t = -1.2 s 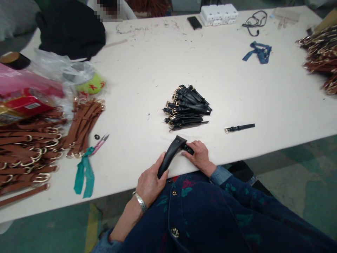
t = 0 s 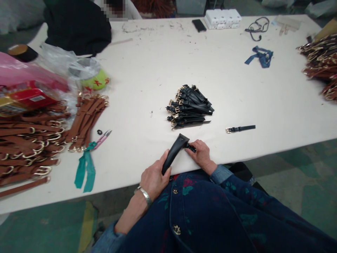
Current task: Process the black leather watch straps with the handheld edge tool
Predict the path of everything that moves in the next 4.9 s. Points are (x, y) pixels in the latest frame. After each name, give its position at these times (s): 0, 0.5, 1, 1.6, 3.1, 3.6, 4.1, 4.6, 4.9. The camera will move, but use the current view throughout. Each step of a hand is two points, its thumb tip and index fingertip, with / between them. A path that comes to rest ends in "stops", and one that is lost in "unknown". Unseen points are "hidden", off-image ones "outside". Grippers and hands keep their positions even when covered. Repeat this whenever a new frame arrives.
black handheld edge trimmer: (174, 152) (167, 158) (164, 155) (163, 166) (166, 167) (165, 168) (165, 168) (168, 168) (174, 159)
left hand: (168, 169)/(166, 151) (163, 174)/(160, 155) (161, 171)/(157, 153) (159, 182)/(155, 162) (162, 184)/(159, 163) (162, 185)/(158, 165) (162, 185)/(158, 165) (163, 185)/(161, 164) (169, 175)/(168, 156)
right hand: (186, 149)/(189, 146) (187, 149)/(189, 146) (187, 149)/(186, 148) (186, 156)/(185, 155) (190, 153)/(189, 153) (190, 151)/(189, 153) (192, 147)/(192, 150) (192, 158)/(191, 153) (192, 157)/(191, 153)

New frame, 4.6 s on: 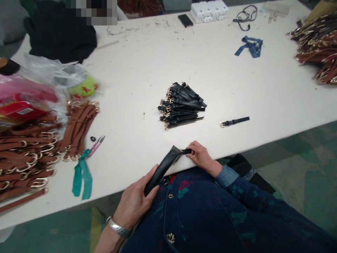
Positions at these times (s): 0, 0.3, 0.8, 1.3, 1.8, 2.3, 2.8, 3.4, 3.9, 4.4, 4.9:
black handheld edge trimmer: (162, 168) (168, 158) (160, 165) (158, 165) (158, 162) (156, 164) (154, 164) (156, 165) (156, 166) (154, 166) (160, 160)
black leather strap with buckle: (191, 151) (191, 151) (191, 151) (190, 151) (191, 150) (190, 151) (221, 126) (236, 112) stops
black leather strap with buckle: (184, 122) (184, 122) (184, 122) (184, 122) (184, 122) (184, 122) (184, 122) (184, 122) (183, 125) (184, 147) (183, 146)
left hand: (158, 185)/(155, 164) (163, 175)/(162, 156) (156, 181)/(156, 161) (152, 181)/(152, 161) (152, 179)/(152, 159) (153, 179)/(151, 160) (153, 180)/(147, 162) (154, 182)/(147, 165) (155, 183)/(146, 166) (153, 183)/(146, 165) (157, 176)/(154, 158)
right hand: (188, 155)/(186, 151) (188, 155)/(187, 150) (188, 155)/(186, 151) (188, 155)/(187, 151) (188, 155)/(186, 151) (180, 154)/(181, 151) (214, 129)/(212, 124) (225, 111)/(223, 105) (185, 127)/(184, 128) (190, 148)/(186, 147) (181, 148)/(180, 144)

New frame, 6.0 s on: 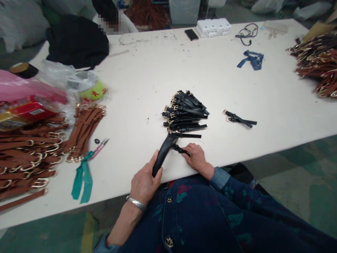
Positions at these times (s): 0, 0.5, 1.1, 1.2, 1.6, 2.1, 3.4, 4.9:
black handheld edge trimmer: (164, 153) (163, 162) (164, 165) (168, 159) (164, 165) (159, 165) (157, 169) (158, 175)
left hand: (160, 169)/(156, 152) (159, 178)/(156, 160) (161, 181)/(158, 162) (161, 179)/(159, 160) (160, 184)/(158, 164) (158, 181)/(152, 164) (156, 186)/(151, 168) (155, 193)/(150, 174)

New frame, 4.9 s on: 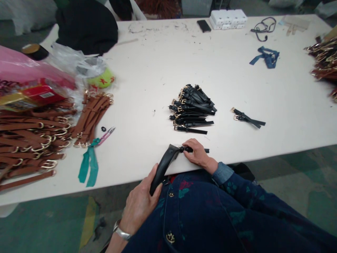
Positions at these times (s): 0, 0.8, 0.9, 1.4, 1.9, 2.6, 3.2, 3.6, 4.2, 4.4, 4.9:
black handheld edge trimmer: (163, 167) (163, 168) (164, 166) (163, 162) (166, 158) (170, 168) (170, 166) (170, 155) (166, 157) stops
left hand: (159, 183)/(155, 165) (159, 184)/(155, 165) (160, 182)/(156, 163) (161, 178)/(156, 160) (165, 173)/(159, 155) (165, 185)/(163, 164) (166, 182)/(165, 161) (168, 169)/(163, 151) (163, 173)/(159, 155) stops
right hand: (185, 151)/(182, 146) (183, 152)/(184, 150) (183, 152)/(184, 150) (183, 152)/(184, 150) (186, 153)/(185, 148) (188, 153)/(190, 150) (189, 153)/(190, 150) (189, 152)/(190, 150) (188, 153)/(189, 149) (186, 153)/(187, 148) (185, 152)/(185, 149)

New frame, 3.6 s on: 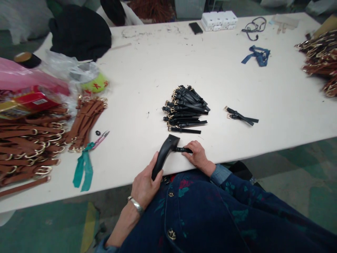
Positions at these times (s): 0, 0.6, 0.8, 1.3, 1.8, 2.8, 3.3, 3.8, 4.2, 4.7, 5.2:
black handheld edge trimmer: (163, 155) (159, 158) (158, 159) (158, 158) (151, 168) (153, 163) (151, 167) (155, 169) (154, 168) (156, 165) (157, 164)
left hand: (161, 170)/(156, 152) (157, 174)/(152, 156) (157, 174)/(151, 156) (156, 174)/(151, 156) (151, 184)/(144, 167) (151, 178)/(146, 161) (149, 184)/(144, 165) (152, 188)/(147, 168) (152, 185)/(147, 165) (153, 182)/(149, 163) (154, 182)/(150, 162)
right hand: (183, 152)/(184, 149) (182, 153)/(184, 149) (181, 153)/(182, 148) (179, 152)/(180, 149) (179, 152)/(179, 149) (173, 150)/(174, 148) (173, 149)/(175, 149) (174, 145)/(176, 146) (172, 145)/(175, 146) (174, 142)/(175, 145) (177, 152)/(178, 148)

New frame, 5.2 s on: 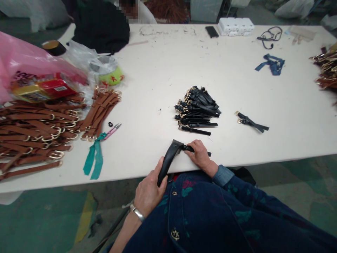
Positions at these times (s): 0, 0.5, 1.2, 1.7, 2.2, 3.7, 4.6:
black handheld edge trimmer: (168, 160) (167, 163) (171, 154) (162, 159) (164, 161) (174, 152) (167, 159)
black leather strap with buckle: (194, 150) (194, 150) (194, 151) (233, 127) (239, 125) stops
black leather strap with buckle: (195, 130) (195, 130) (195, 130) (195, 130) (192, 132) (196, 149) (192, 147)
left hand: (164, 177)/(161, 158) (163, 180)/(160, 160) (167, 170)/(164, 152) (161, 175)/(155, 158) (163, 177)/(156, 160) (171, 168)/(167, 150) (165, 175)/(161, 157)
right hand: (186, 151)/(187, 147) (186, 151)/(187, 148) (186, 152)/(187, 149) (226, 129)/(226, 124) (189, 134)/(190, 129) (192, 151)/(192, 148) (191, 146)/(188, 147)

